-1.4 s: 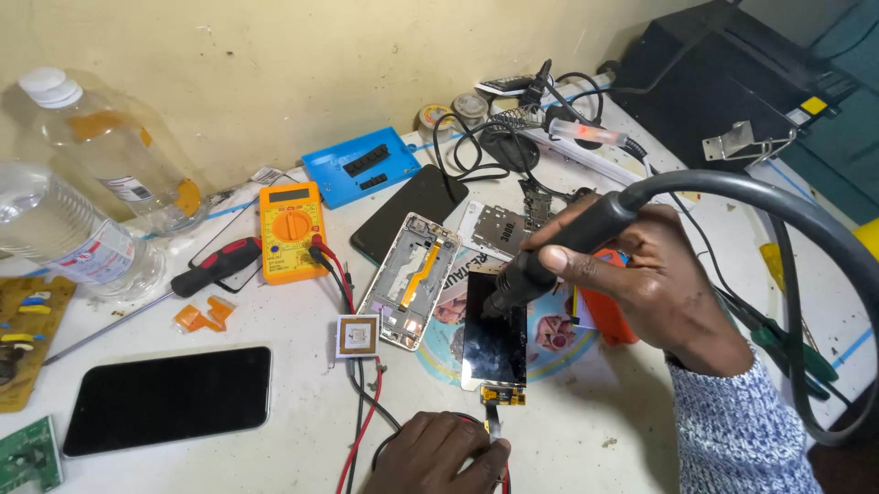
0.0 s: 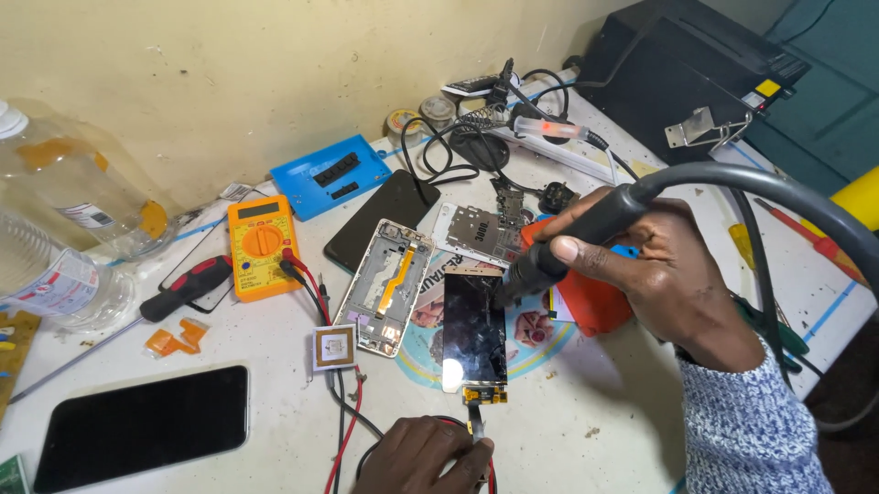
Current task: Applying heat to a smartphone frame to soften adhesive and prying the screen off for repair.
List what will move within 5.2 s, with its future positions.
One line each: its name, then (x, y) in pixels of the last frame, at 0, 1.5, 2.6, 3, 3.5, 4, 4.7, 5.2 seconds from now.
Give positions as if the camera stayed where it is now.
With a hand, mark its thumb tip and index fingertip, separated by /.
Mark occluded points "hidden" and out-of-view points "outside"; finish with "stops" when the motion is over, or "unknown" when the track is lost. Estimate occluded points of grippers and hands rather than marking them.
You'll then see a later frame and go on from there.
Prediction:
black hot air gun with hose: (574, 244) (579, 254) (522, 307) (565, 297) (550, 286) (568, 233) (560, 221) (571, 246)
right hand: (558, 245)/(542, 238) (559, 257)/(550, 257) (496, 328)/(482, 315) (542, 311)/(525, 302) (524, 298)/(523, 288) (546, 235)/(541, 232) (539, 224)/(537, 220) (547, 249)/(538, 249)

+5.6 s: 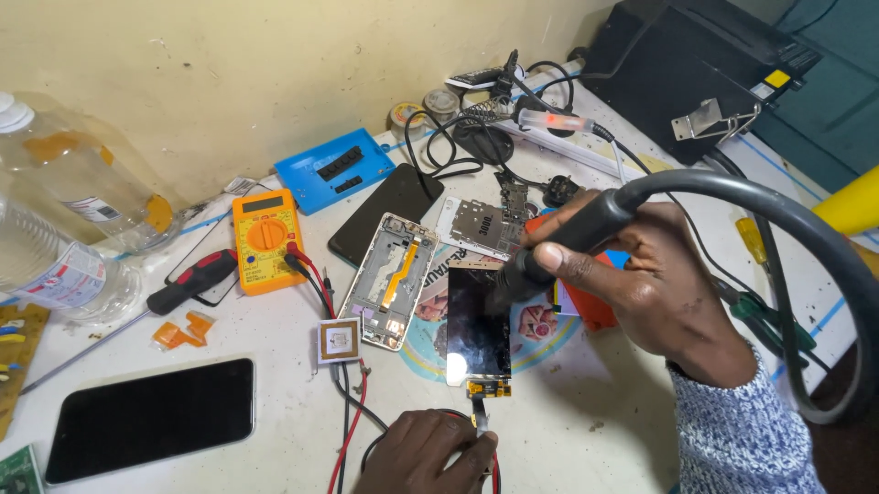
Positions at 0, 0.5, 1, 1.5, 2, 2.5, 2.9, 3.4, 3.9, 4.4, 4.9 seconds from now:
black hot air gun with hose: (564, 247) (581, 249) (579, 248) (556, 249) (526, 288) (519, 230) (530, 217) (526, 215) (584, 234) (568, 265) (530, 298)
left hand: (476, 448)/(492, 435) (520, 467)/(474, 365) (518, 470)/(471, 387) (492, 456)/(491, 437) (494, 454)/(491, 434) (492, 455)/(491, 438) (490, 456)/(490, 437) (494, 460)/(492, 437) stops
right hand: (541, 253)/(534, 243) (559, 257)/(558, 259) (555, 255)/(540, 248) (534, 255)/(521, 243) (509, 300)/(492, 287) (495, 235)/(494, 223) (507, 224)/(504, 217) (505, 224)/(500, 215) (563, 239)/(553, 230) (545, 271)/(541, 266) (510, 310)/(501, 295)

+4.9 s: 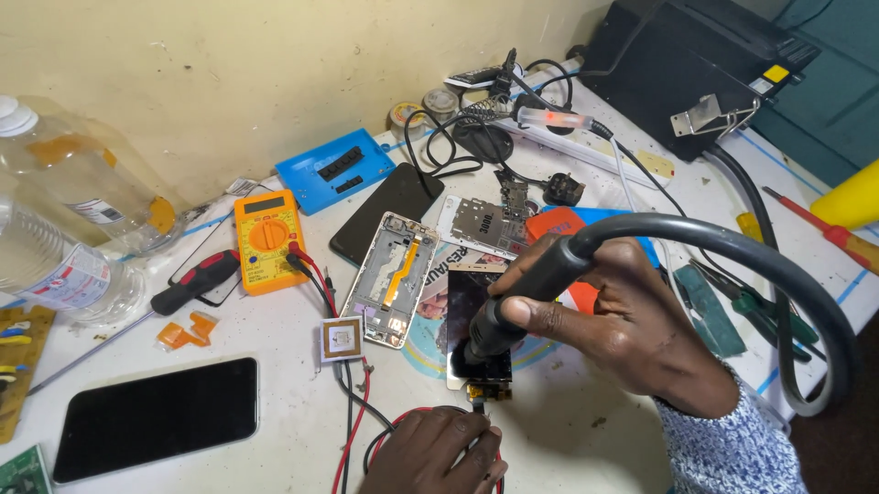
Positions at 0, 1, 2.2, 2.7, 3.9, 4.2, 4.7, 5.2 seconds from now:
black hot air gun with hose: (529, 294) (511, 312) (520, 222) (546, 207) (577, 265) (566, 281) (557, 235) (543, 215)
right hand: (509, 306)/(500, 291) (485, 329)/(474, 319) (494, 229)/(490, 222) (524, 212)/(525, 208) (556, 274)/(544, 268) (544, 290)/(527, 282) (534, 244)/(528, 239) (523, 223)/(517, 210)

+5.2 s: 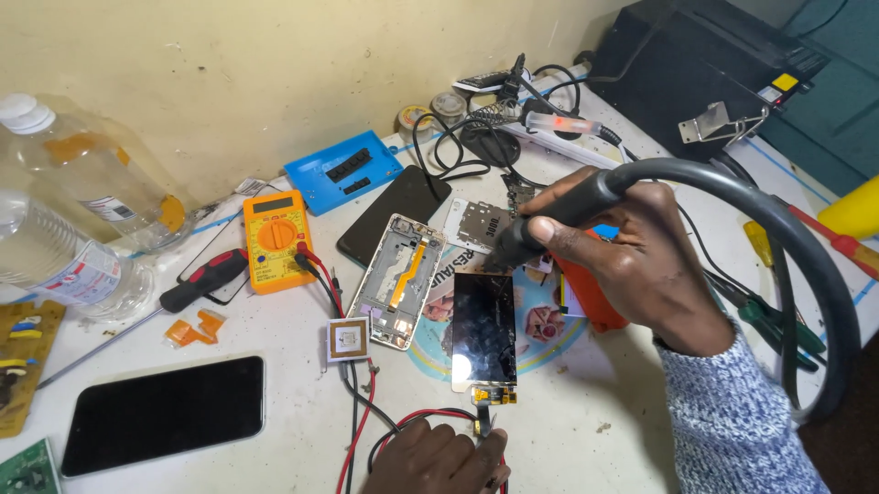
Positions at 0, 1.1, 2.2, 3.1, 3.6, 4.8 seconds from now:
black hot air gun with hose: (554, 218) (566, 233) (554, 252) (569, 282) (570, 296) (550, 220)
right hand: (533, 226)/(527, 213) (543, 240)/(543, 239) (537, 256)/(520, 248) (546, 293)/(537, 279) (547, 306)/(533, 296) (531, 226)/(525, 213)

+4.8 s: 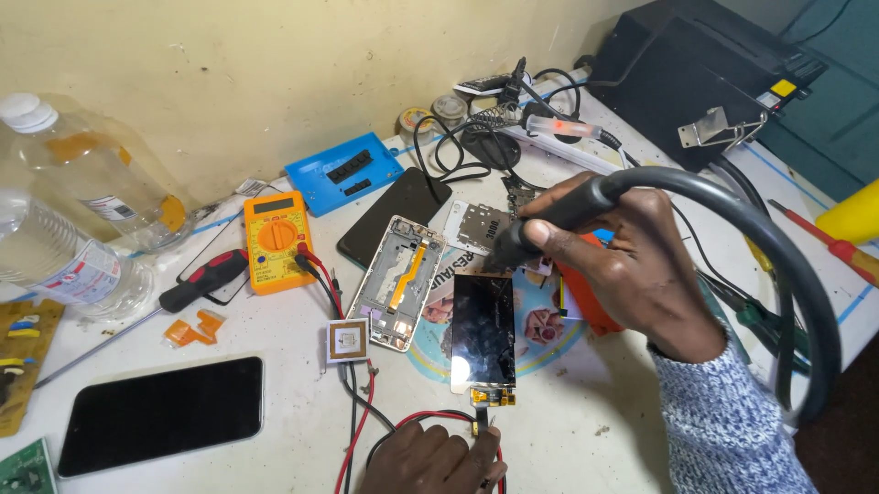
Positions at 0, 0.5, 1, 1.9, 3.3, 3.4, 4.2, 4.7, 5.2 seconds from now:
black hot air gun with hose: (551, 222) (583, 245) (582, 265) (576, 298) (559, 215) (545, 211) (580, 227) (546, 290) (539, 252)
right hand: (531, 229)/(525, 216) (561, 252)/(546, 240) (564, 272)/(553, 263) (553, 310)/(536, 298) (538, 217)/(536, 215) (525, 212)/(523, 210) (557, 234)/(545, 233) (534, 304)/(511, 291) (521, 262)/(506, 249)

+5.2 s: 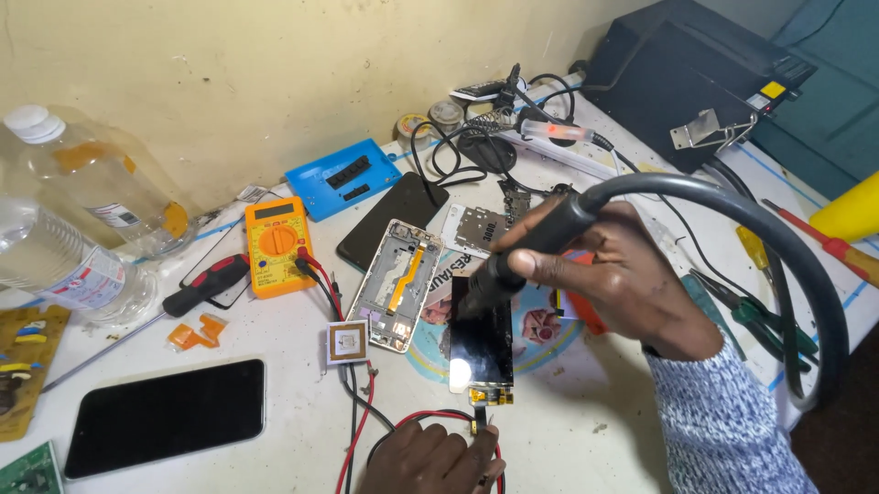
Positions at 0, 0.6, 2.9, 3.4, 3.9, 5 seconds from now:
black hot air gun with hose: (530, 251) (549, 232) (774, 118) (746, 122) stops
phone screen with flex cable: (481, 332) (481, 333) hidden hidden (475, 334) (505, 318)
orange plastic sheet: (585, 299) (585, 299) (585, 299) (585, 299) (585, 299) (615, 311)
right hand: (513, 261)/(499, 249) (533, 241)/(516, 229) (787, 135)/(762, 146) (701, 179)/(738, 166) (741, 217)/(748, 195) (628, 296)/(627, 260)

